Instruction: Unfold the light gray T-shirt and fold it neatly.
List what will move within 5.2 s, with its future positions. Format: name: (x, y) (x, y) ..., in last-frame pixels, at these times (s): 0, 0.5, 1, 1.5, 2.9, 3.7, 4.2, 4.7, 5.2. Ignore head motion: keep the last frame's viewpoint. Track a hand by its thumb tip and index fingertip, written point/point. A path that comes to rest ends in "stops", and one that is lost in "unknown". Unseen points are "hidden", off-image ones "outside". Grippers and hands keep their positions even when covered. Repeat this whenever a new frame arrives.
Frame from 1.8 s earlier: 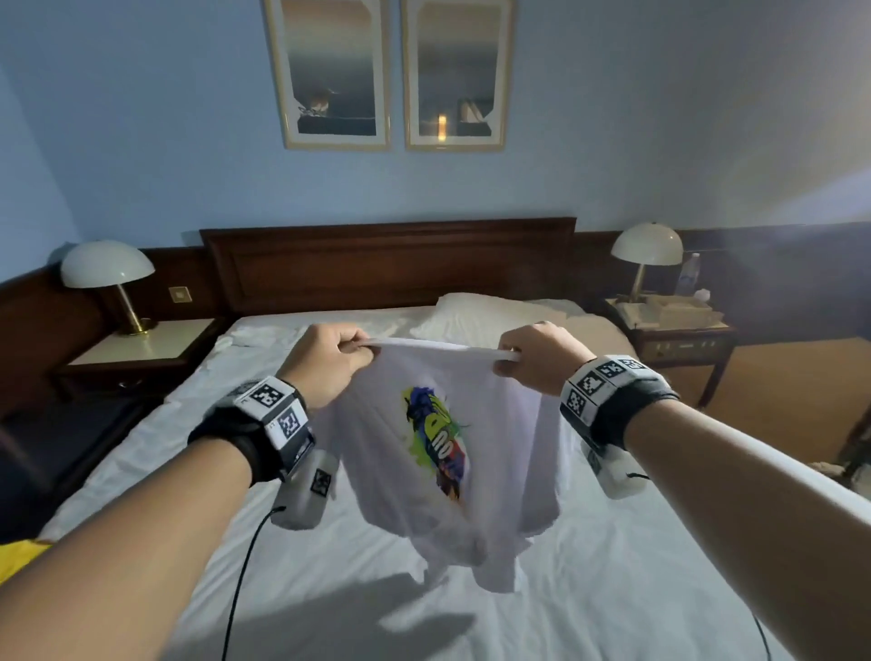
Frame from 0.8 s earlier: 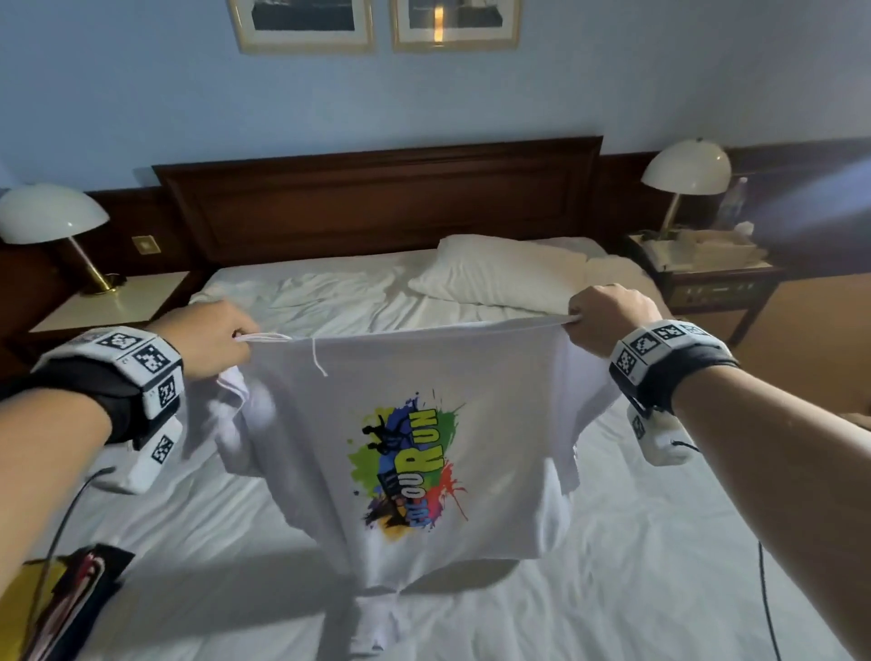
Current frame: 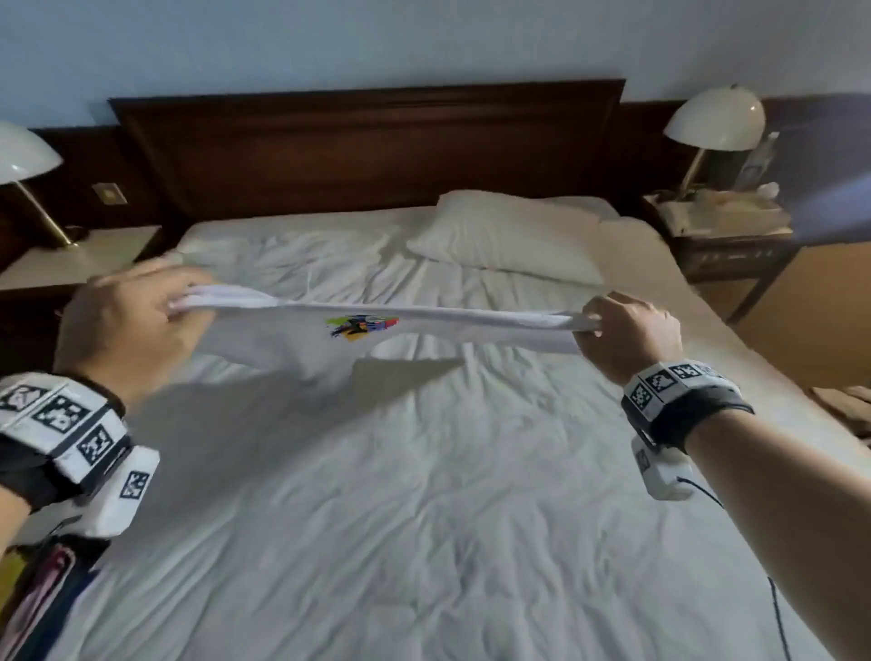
light gray T-shirt with colorful print: (388, 331) (401, 562) (405, 565) (406, 576) (376, 632) (392, 618) (361, 621) (365, 607) (359, 608)
left hand: (195, 302)/(212, 291) outside outside outside outside outside (203, 614)/(187, 654) (210, 624)/outside outside
right hand: (582, 323)/(584, 323) outside outside outside outside outside (240, 539)/(252, 544) (233, 540)/(239, 533) (237, 540)/(230, 528)

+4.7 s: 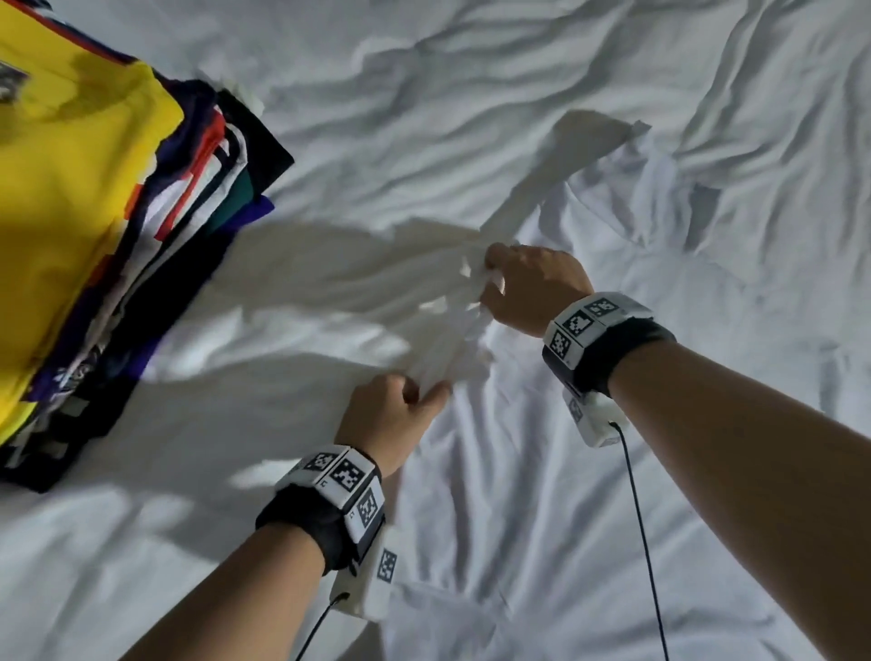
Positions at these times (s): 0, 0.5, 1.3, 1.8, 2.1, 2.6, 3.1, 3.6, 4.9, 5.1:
light gray T-shirt with colorful print: (694, 504) (655, 483) (653, 487) (668, 487) (681, 492) (697, 457) (671, 399) (684, 394) (675, 417) (664, 493)
left hand: (449, 383)/(405, 421) (417, 416)/(400, 430) (492, 624)/(474, 583) outside outside (594, 565)/(607, 597) (659, 415)/(631, 402) (701, 432)/(694, 368) (557, 503)/(570, 476) (545, 598)/(564, 567)
right hand: (488, 277)/(490, 268) (497, 282)/(484, 253) outside/(685, 634) outside outside outside (868, 529)/(843, 532) (841, 515)/(845, 484) (834, 637)/(811, 595) outside

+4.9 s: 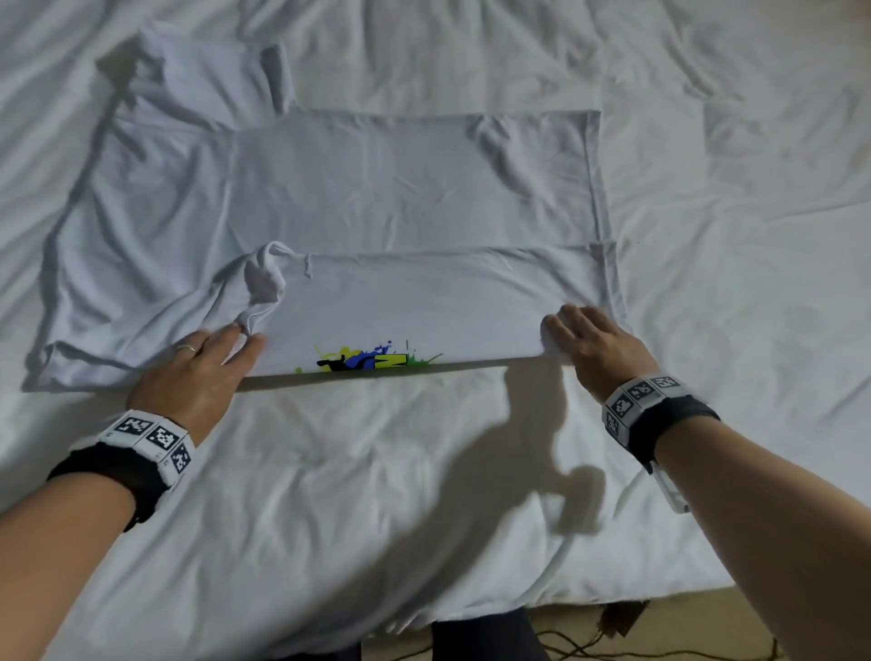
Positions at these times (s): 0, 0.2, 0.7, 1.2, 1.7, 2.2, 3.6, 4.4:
light gray T-shirt with colorful print: (347, 245) (354, 313) (364, 372) (349, 355) (369, 344) (335, 410) (371, 426) (347, 365)
left hand: (219, 368)/(253, 343) (219, 447)/(260, 417) (249, 561)/(257, 484) (155, 478)/(169, 472) (36, 371)/(50, 366) (58, 527)/(61, 525) (128, 533)/(104, 478) (99, 534)/(68, 475)
right hand: (582, 352)/(558, 328) (610, 429)/(582, 399) (502, 482)/(499, 457) (297, 420)/(285, 405) (246, 327)/(241, 308) (155, 355)/(153, 356) (208, 343)/(168, 331) (245, 429)/(240, 427)

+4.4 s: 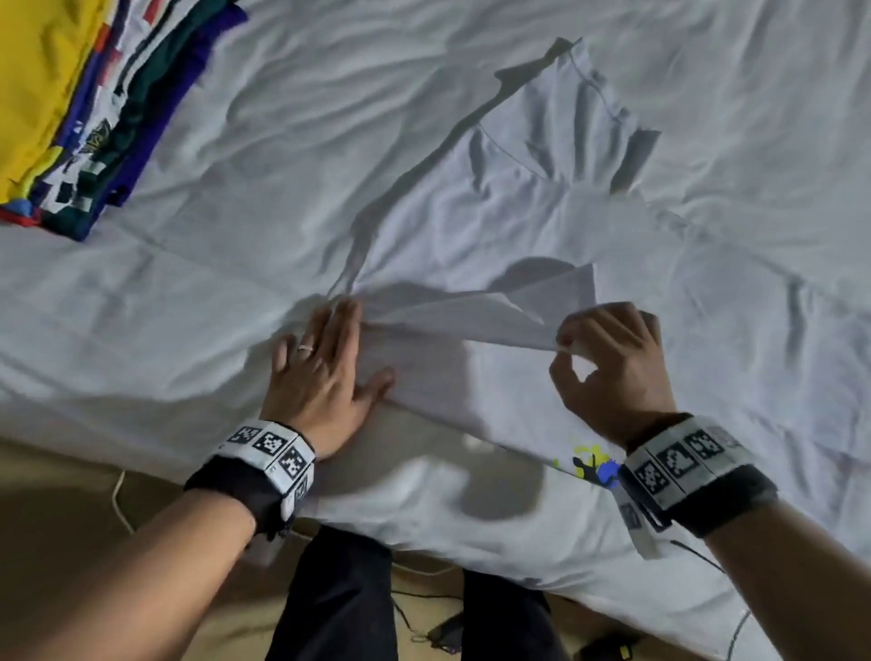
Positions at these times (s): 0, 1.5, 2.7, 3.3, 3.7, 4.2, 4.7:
light gray T-shirt with colorful print: (667, 341) (639, 344) (638, 344) (665, 362) (651, 391) (641, 397) (619, 392)
left hand: (387, 372)/(355, 305) (426, 407)/(443, 336) (630, 231)/(667, 208) (651, 199)/(638, 197) (605, 330)/(581, 332) (640, 352)/(601, 346) (614, 301)/(613, 302)
right hand: (569, 351)/(568, 347) (533, 415)/(565, 355) (850, 338)/(836, 314) outside outside/(861, 470) outside/(863, 483) outside/(858, 420)

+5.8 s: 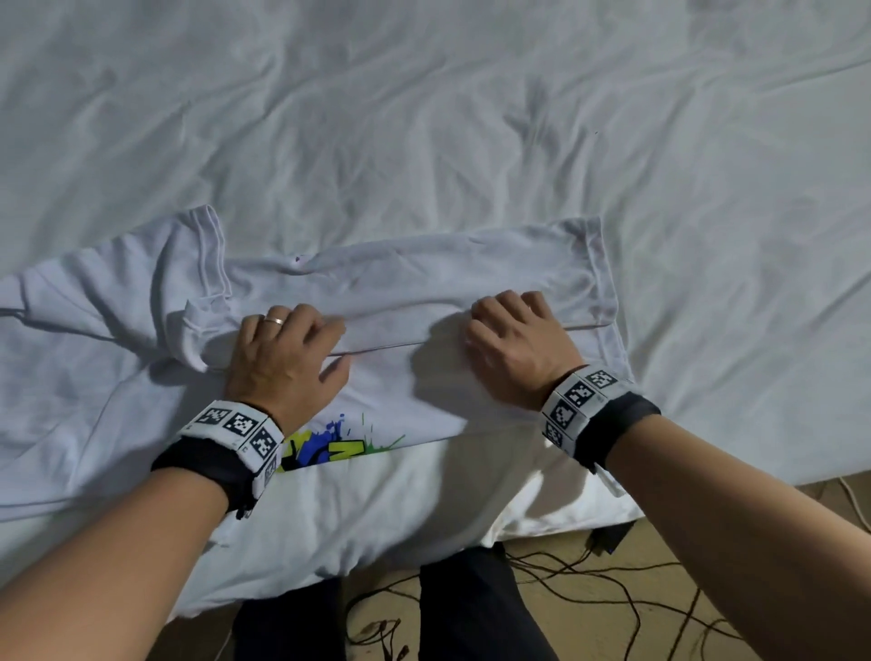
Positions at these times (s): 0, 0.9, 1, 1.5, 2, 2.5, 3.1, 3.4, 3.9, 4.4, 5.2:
light gray T-shirt with colorful print: (347, 348) (357, 354) (330, 355) (206, 365) (82, 402) (194, 382) (211, 390) (191, 395) (223, 378) (197, 377) (238, 366)
left hand: (341, 358)/(332, 331) (371, 370)/(346, 298) (341, 369)/(329, 316) outside/(17, 413) outside (66, 519)/(61, 495) (59, 546)/(76, 532) outside (22, 366)/outside (0, 375)/(20, 347) (3, 296)/outside
right hand: (475, 341)/(479, 329) (532, 313)/(550, 266) (487, 299)/(507, 267) (158, 259)/(213, 233) outside (167, 511)/(161, 462) (190, 473)/(197, 465) (128, 497)/(152, 475) (49, 548)/(96, 517) (83, 447)/(79, 459) (222, 262)/(235, 256)

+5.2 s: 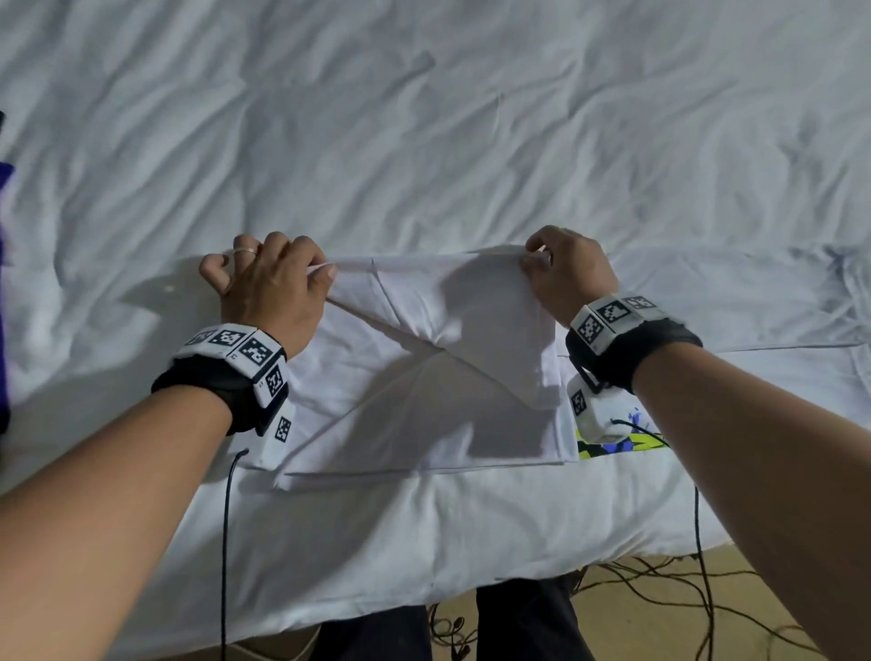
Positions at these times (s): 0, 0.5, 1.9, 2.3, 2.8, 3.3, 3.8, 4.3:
light gray T-shirt with colorful print: (551, 354) (607, 346) (615, 351) (634, 354) (634, 390) (434, 410) (381, 398) (429, 360)
left hand: (323, 265)/(313, 269) (417, 319)/(388, 263) (834, 458)/(831, 429) (855, 438)/(857, 428) (784, 443)/(778, 441) (393, 484)/(391, 488) (289, 478)/(267, 466) (382, 358)/(333, 291)
right hand: (531, 252)/(530, 248) (479, 352)/(489, 292) (845, 275)/(820, 247) (846, 273)/(835, 270) (791, 254)/(842, 242) (391, 291)/(402, 288) (301, 268)/(323, 275) (489, 338)/(497, 284)

